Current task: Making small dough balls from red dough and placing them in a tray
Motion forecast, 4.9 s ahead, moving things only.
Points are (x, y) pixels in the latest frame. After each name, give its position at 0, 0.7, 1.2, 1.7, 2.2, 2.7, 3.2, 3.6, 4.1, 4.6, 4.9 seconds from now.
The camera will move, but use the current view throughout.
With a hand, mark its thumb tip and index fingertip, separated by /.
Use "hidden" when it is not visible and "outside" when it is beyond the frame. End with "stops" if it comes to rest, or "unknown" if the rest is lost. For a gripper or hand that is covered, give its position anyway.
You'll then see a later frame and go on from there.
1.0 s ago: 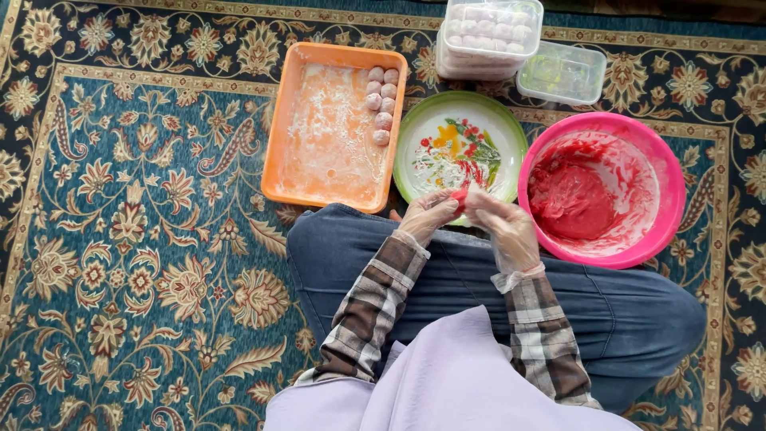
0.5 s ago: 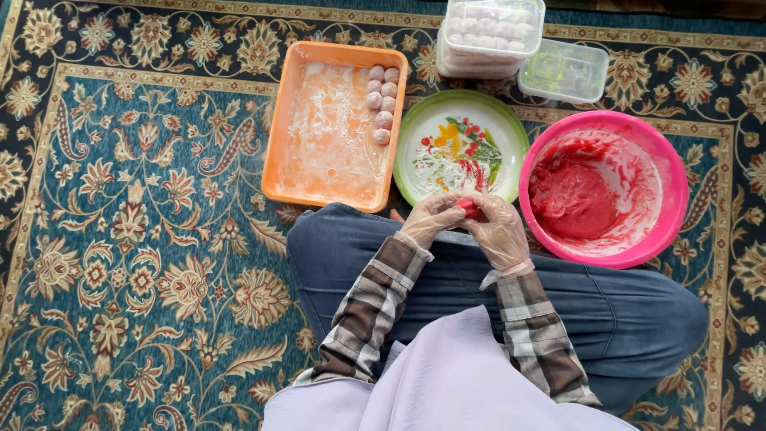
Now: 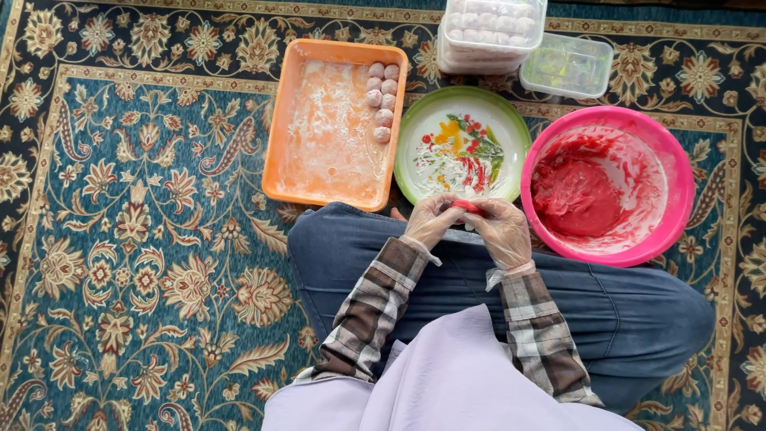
small piece of red dough: (464, 207) (475, 202) (475, 197) (467, 202) (467, 209) (474, 205) (476, 204) (476, 199) (457, 189) (455, 203) (467, 207)
left hand: (470, 208)/(467, 200) (460, 201)/(455, 196) (470, 202)/(467, 192) (467, 204)/(466, 193) (471, 210)/(467, 204) (468, 204)/(460, 200) (462, 202)/(455, 198) (461, 201)/(456, 194) (463, 197)/(461, 180) (470, 202)/(470, 192) (469, 206)/(466, 200)
right hand: (461, 216)/(469, 201) (488, 207)/(497, 198) (482, 201)/(474, 187) (462, 226)/(479, 183) (463, 217)/(463, 200) (478, 209)/(487, 200) (487, 209)/(496, 199) (489, 196)/(495, 190) (462, 210)/(468, 180) (450, 215)/(455, 189) (458, 215)/(460, 199)

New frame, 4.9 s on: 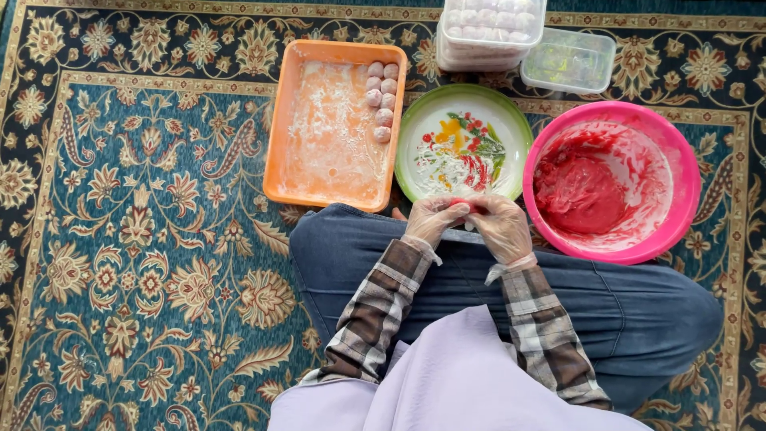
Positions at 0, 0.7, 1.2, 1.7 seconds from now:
small piece of red dough: (468, 206) (478, 202) (478, 197) (455, 191)
left hand: (470, 206)/(467, 199) (463, 199)/(457, 196) (460, 198)/(456, 194) (466, 195)/(459, 183)
right hand: (459, 214)/(461, 199) (492, 203)/(498, 196) (497, 198)/(501, 190) (472, 216)/(470, 185)

